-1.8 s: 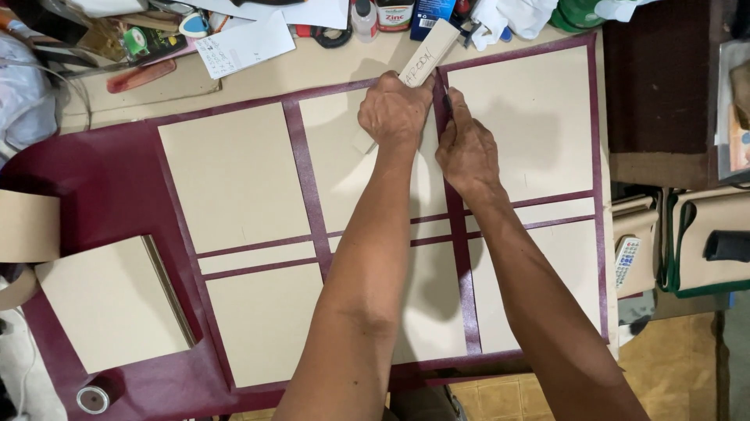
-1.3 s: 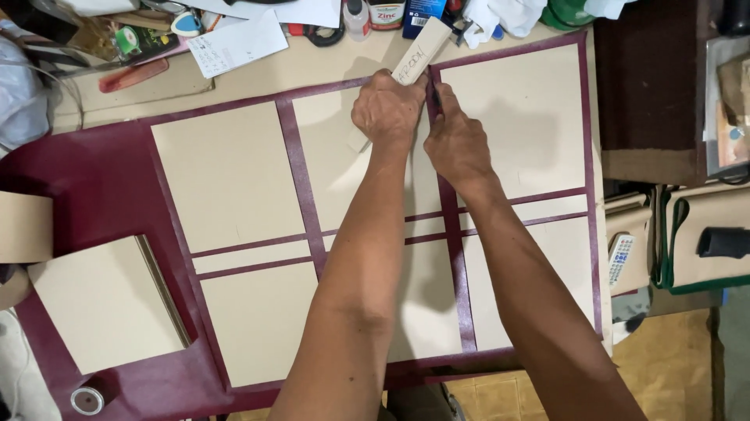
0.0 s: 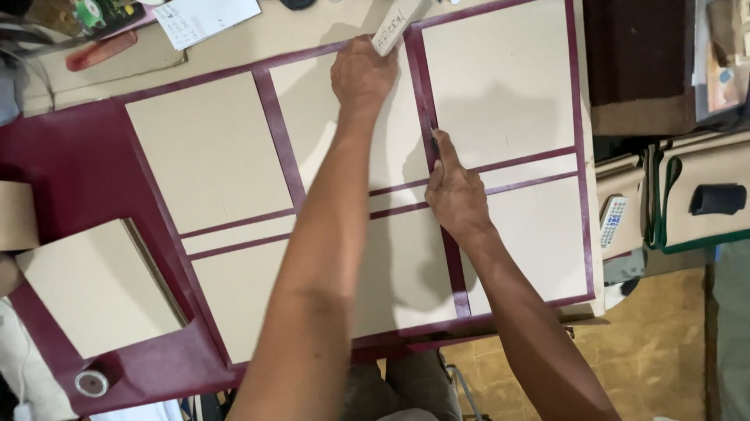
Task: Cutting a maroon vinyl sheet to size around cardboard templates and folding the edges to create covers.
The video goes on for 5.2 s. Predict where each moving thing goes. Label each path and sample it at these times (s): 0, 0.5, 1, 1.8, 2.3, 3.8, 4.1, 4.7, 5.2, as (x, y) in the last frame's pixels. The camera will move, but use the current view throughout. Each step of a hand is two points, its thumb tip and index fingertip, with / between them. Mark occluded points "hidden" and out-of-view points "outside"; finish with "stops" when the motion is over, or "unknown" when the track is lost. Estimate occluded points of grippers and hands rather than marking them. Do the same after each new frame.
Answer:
black utility knife: (435, 143) (435, 150) (444, 188) (447, 211) (454, 251) (465, 317) (469, 332) (472, 354) (528, 368)
flat beige folding stick with writing: (390, 29) (380, 123) (382, 123) (397, 150) (396, 151) (397, 157) (399, 152) stops
left hand: (396, 42)/(378, 48) (397, 166)/(370, 143) (403, 161)/(369, 148) (413, 223)/(381, 155) (412, 224)/(380, 158) (416, 226)/(383, 144) (417, 223)/(382, 157) (414, 224)/(381, 156) (413, 228)/(381, 156)
right hand: (441, 162)/(450, 186) (438, 170)/(435, 136) (450, 207)/(448, 177) (452, 229)/(452, 199) (458, 270)/(457, 240) (469, 350)/(471, 314) (472, 360)/(472, 327) (499, 395)/(491, 392) (527, 389)/(529, 358)

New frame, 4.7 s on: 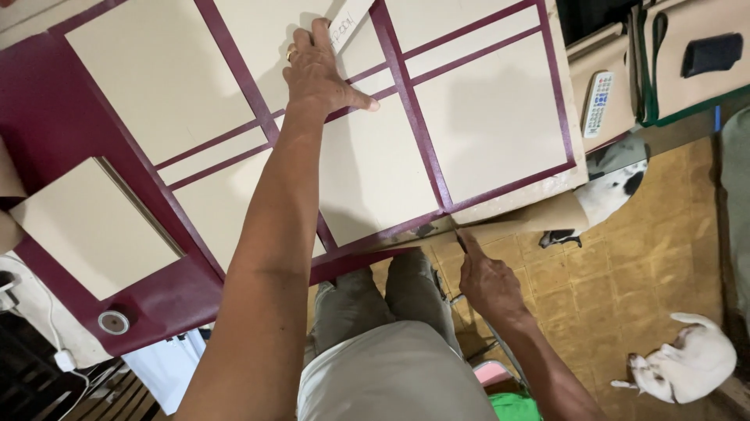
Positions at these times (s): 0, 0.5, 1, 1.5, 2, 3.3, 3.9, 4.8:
black utility knife: (459, 239) (511, 233) (498, 164) (250, 74) outside (210, 20) (244, 70) (250, 96)
flat beige folding stick with writing: (346, 23) (345, 24) (324, 16) outside outside outside outside (186, 49)
left hand: (377, 107)/(328, 36) (375, 110)/(328, 35) (344, 69)/(311, 32) outside outside outside outside (226, 93)/(194, 74)
right hand: (490, 270)/(482, 270) (510, 251)/(513, 226) (491, 183)/(487, 169) (260, 101)/(256, 57) (210, 15)/outside (229, 59)/(221, 19) (260, 104)/(251, 66) (262, 123)/(253, 86)

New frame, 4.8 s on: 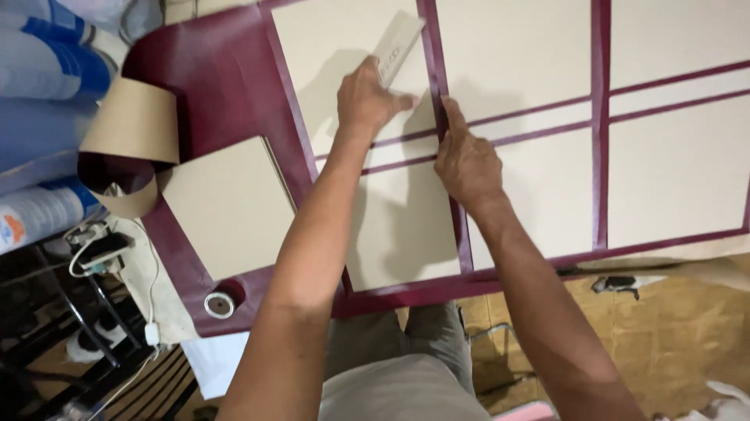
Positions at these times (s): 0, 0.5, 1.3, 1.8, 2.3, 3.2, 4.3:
black utility knife: (444, 109) (450, 150) (456, 184) (460, 209) (463, 238) (469, 280) (568, 305)
flat beige folding stick with writing: (393, 50) (394, 60) (426, 147) (417, 170) stops
left hand: (420, 101)/(384, 75) (419, 101)/(385, 80) (432, 186)/(416, 173) (432, 199)/(408, 196) (435, 194)/(404, 181) (434, 193)/(403, 183) (432, 193)/(404, 193)
right hand: (446, 137)/(453, 99) (457, 180)/(457, 144) (463, 215)/(462, 178) (467, 240)/(467, 204) (468, 266)/(469, 234) (479, 315)/(483, 324) (553, 315)/(554, 309)

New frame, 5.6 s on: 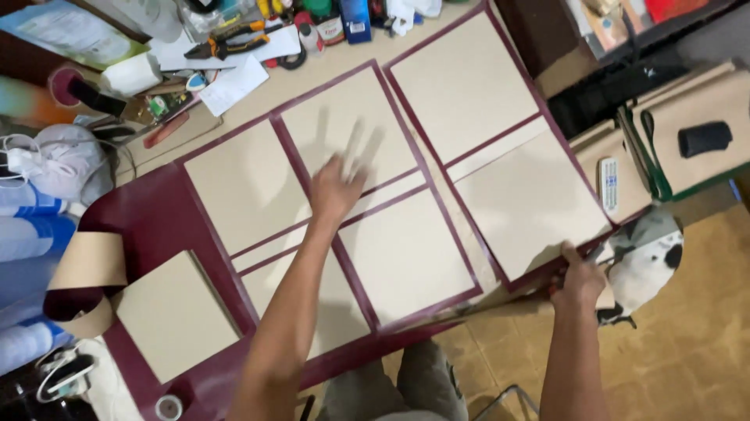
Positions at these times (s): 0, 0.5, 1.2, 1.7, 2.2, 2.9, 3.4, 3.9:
black utility knife: (594, 254) (535, 303) (474, 312) (465, 301) (518, 299) (573, 268) (590, 255) (600, 251)
flat beige folding stick with writing: (353, 152) (289, 98) (276, 168) (299, 88) (288, 67) (394, 43) (409, 44) (544, 265)
maroon vinyl cover with cardboard panels: (498, 150) (499, 149) (499, 149) (499, 149) (499, 149) (496, 149) (506, 138) (555, 179)
left hand: (364, 169)/(350, 173) (291, 115)/(285, 118) (277, 185)/(268, 169) (299, 105)/(286, 93) (284, 87)/(272, 76) (393, 63)/(378, 53) (408, 69)/(397, 44) (543, 269)/(559, 240)
right hand: (564, 249)/(570, 260) (528, 312)/(520, 310) (460, 295)/(465, 302) (449, 286)/(452, 297) (507, 287)/(502, 292) (555, 258)/(563, 259) (572, 246)/(571, 252) (622, 222)/(589, 230)

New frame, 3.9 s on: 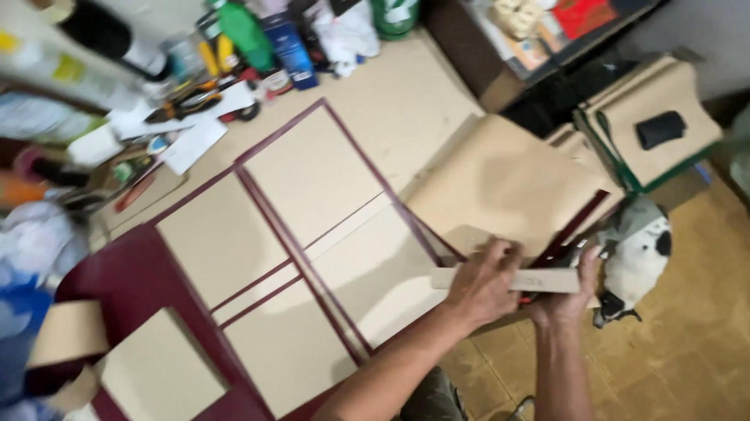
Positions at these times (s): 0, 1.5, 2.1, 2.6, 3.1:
black utility knife: (562, 260) hidden (451, 325) (446, 314) (442, 338)
flat beige folding stick with writing: (513, 280) (391, 335) (350, 356) (309, 247) (180, 190)
maroon vinyl cover with cardboard panels: (510, 193) (561, 414) hidden hidden hidden
maroon vinyl cover with cardboard panels: (348, 228) (396, 251) (408, 263) stops
maroon vinyl cover with cardboard panels: (257, 294) (257, 294) (257, 294) (257, 294) (269, 285)
left hand: (513, 284)/(524, 253) (387, 326)/(394, 308) (409, 356)/(407, 338) (318, 259)/(308, 239) (183, 210)/(182, 205)
right hand: (577, 230)/(550, 239) outside (435, 304)/(441, 316) (427, 304)/(436, 318) (419, 314)/(434, 332)

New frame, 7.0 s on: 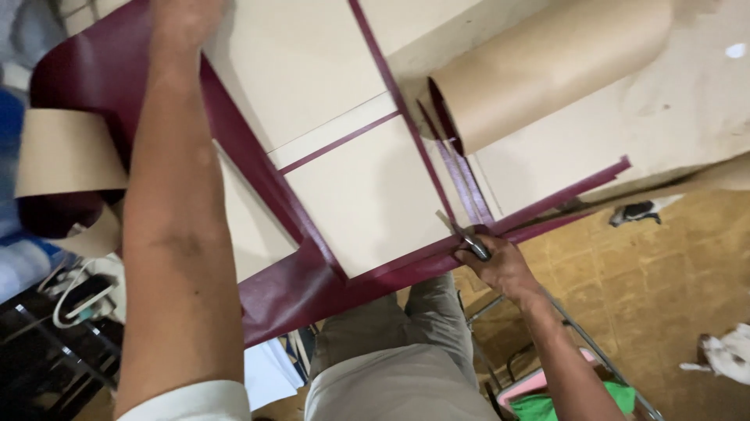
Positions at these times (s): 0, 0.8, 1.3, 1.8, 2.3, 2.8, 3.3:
black utility knife: (472, 244) (476, 250) (453, 262) (472, 267) (430, 207) (515, 235) (443, 194)
maroon vinyl cover with cardboard panels: (334, 131) (340, 121) (340, 144) (349, 147) (330, 149) (395, 218) (382, 259)
right hand: (456, 261)/(462, 255) (456, 261)/(465, 250) (432, 240)/(442, 249) (447, 251)/(449, 259) (394, 206)/(411, 182) (470, 254)/(526, 200) (410, 199)/(434, 156)

